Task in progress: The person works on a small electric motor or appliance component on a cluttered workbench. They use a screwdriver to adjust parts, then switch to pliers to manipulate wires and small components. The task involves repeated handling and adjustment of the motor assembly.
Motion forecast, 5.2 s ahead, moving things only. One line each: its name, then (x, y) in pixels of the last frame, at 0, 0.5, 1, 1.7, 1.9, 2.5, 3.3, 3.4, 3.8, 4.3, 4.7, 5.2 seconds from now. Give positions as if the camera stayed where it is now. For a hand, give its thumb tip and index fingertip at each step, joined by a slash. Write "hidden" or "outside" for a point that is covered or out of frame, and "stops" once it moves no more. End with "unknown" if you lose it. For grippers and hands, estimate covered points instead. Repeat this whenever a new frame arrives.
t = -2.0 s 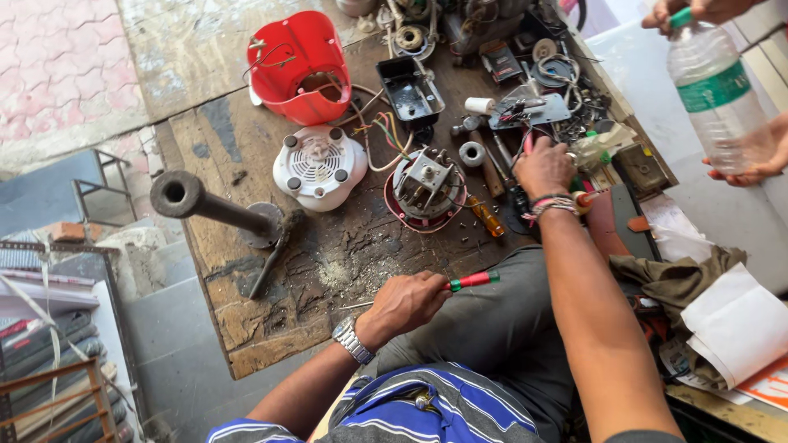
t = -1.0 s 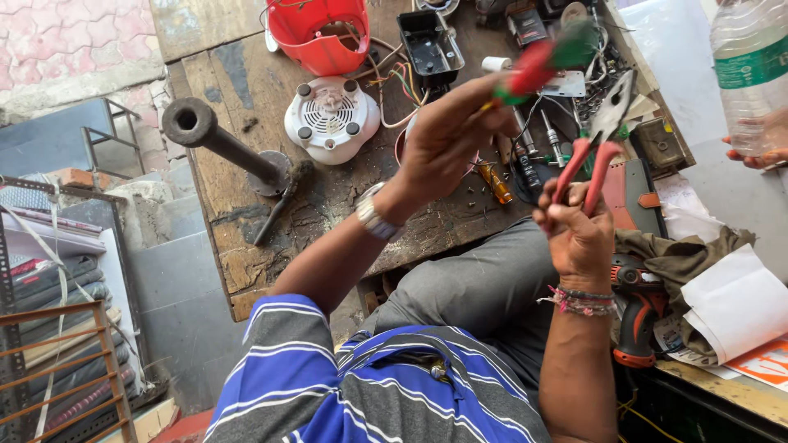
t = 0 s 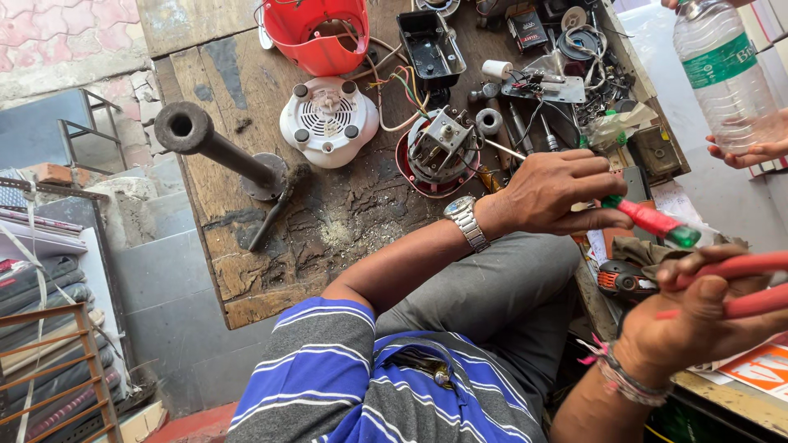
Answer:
red and green screwdriver: (608, 201) (603, 189) (597, 184) (596, 182) (583, 171) (518, 323) (462, 253) (461, 228) (551, 72) (550, 64) (600, 254) (581, 120)
red-handled pliers: (754, 283) (749, 301) (749, 296) (725, 372) (648, 270) (494, 256) (486, 257) (486, 257) (457, 245) (552, 246) (690, 257) (706, 186)
left hand: (622, 226)/(617, 191) (621, 214)/(615, 177) (614, 208)/(612, 172) (610, 206)/(608, 169) (607, 191)/(604, 159) (520, 348)/(530, 327) (470, 268)/(480, 246) (466, 240)/(481, 213) (541, 100)/(572, 43) (559, 107)/(590, 82) (570, 247)/(605, 230) (526, 137)/(532, 130)
right hand: (704, 275)/(769, 260) (695, 280)/(758, 259) (688, 279)/(749, 258) (675, 313)/(720, 312) (604, 261)/(636, 255) (493, 306)/(498, 262) (572, 193)/(584, 181) (572, 182)/(586, 169) (448, 261)/(464, 228) (545, 259)/(549, 234) (644, 286)/(665, 269) (610, 197)/(673, 173)

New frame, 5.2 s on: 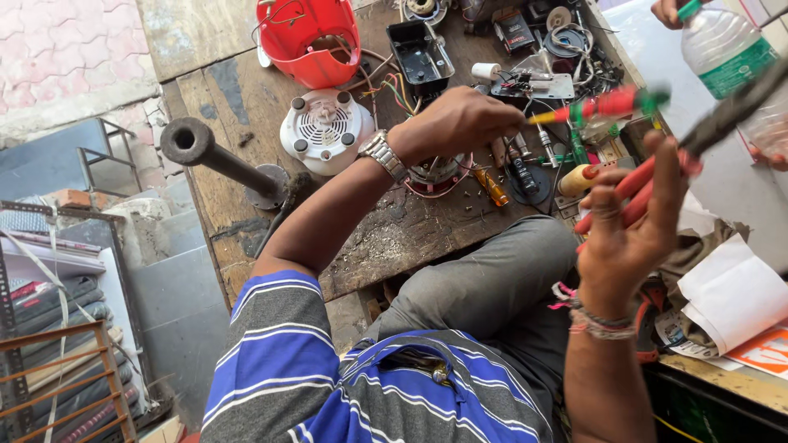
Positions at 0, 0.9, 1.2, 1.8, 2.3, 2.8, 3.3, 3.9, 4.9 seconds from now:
red and green screwdriver: (566, 114) (560, 115) (558, 111) (575, 142) (576, 118) (562, 113) (566, 124) (582, 143) (562, 78)
red-handled pliers: (671, 166) (607, 212) (622, 206) (675, 225) (662, 196) (713, 237) (718, 235) (730, 308) (529, 219)
left hand: (514, 134)/(520, 128) (503, 136)/(511, 123) (502, 133)/(513, 123) (505, 145)/(518, 134) (503, 139)/(518, 129) (499, 131)/(512, 118) (499, 134)/(512, 124) (496, 141)/(507, 133) (474, 138)/(479, 127)
right hand: (598, 188)/(657, 160) (578, 241)/(600, 211) (589, 235)/(613, 209) (607, 234)/(654, 209) (638, 231)/(666, 226) (640, 244)/(694, 224) (644, 245)/(696, 228) (679, 259)/(736, 254) (514, 254)/(509, 226)

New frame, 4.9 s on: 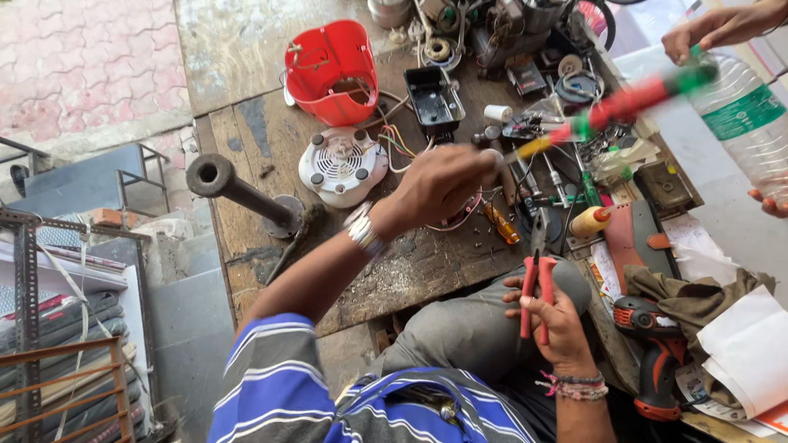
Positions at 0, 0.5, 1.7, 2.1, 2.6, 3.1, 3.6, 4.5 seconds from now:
red and green screwdriver: (569, 132) (442, 255) stops
red-handled pliers: (538, 267) (558, 259) (517, 204) (497, 208) (503, 206) (520, 195) (512, 211) (507, 201)
motor assembly on a pink base: (451, 209) (451, 209) (450, 193) stops
left hand: (483, 184)/(489, 173) (387, 273)/(394, 264) (467, 166)/(470, 126) (467, 169)/(468, 145) (462, 179)/(473, 147) (462, 180)/(472, 139) (462, 178)/(469, 135) (461, 181)/(467, 133)
right hand: (526, 298)/(521, 268) (538, 293)/(546, 257) (536, 245)/(528, 217) (509, 249)/(511, 220) (523, 240)/(520, 228) (549, 222)/(529, 201) (537, 253)/(526, 220) (534, 231)/(524, 206)

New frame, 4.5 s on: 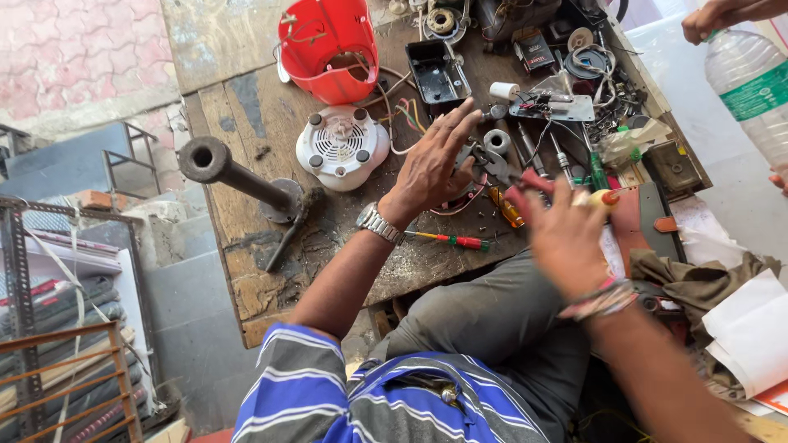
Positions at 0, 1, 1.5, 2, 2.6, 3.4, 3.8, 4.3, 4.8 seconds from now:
red-handled pliers: (516, 182) (534, 153) (535, 154) (541, 163) (521, 260) (423, 254) (434, 257) stops
motor assembly on a pink base: (454, 175) (456, 174) (458, 174) (461, 177) (461, 177) (439, 151) (458, 175) stops
black-handled screwdriver: (537, 162) (537, 162) (537, 162) (537, 162) (537, 162) (537, 162) (562, 186) (577, 165) (542, 89)
left hand: (467, 161)/(474, 111) (469, 160)/(477, 101) (471, 160)/(477, 100) (474, 165)/(482, 103) (474, 164)/(484, 103) (446, 113)/(445, 47) (469, 161)/(491, 108) (485, 157)/(485, 152) (510, 137)/(512, 123)
right hand: (540, 212)/(530, 187) (554, 171)/(550, 163) (558, 165)/(546, 156) (560, 175)/(551, 162) (539, 288)/(520, 264) (450, 269)/(435, 256) (532, 208)/(544, 188) (562, 170)/(583, 143) (539, 81)/(571, 31)

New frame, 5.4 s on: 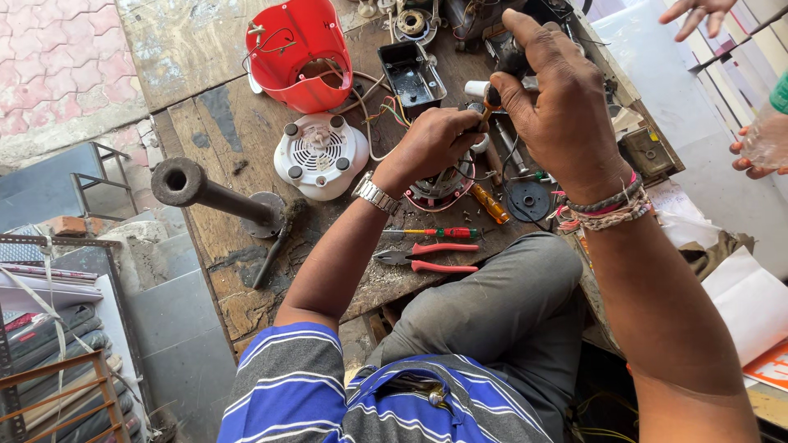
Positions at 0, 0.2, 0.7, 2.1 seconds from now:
right hand: (494, 76)/(513, 19) (487, 70)/(505, 28) (500, 32)/(480, 56) (472, 73)/(498, 29)

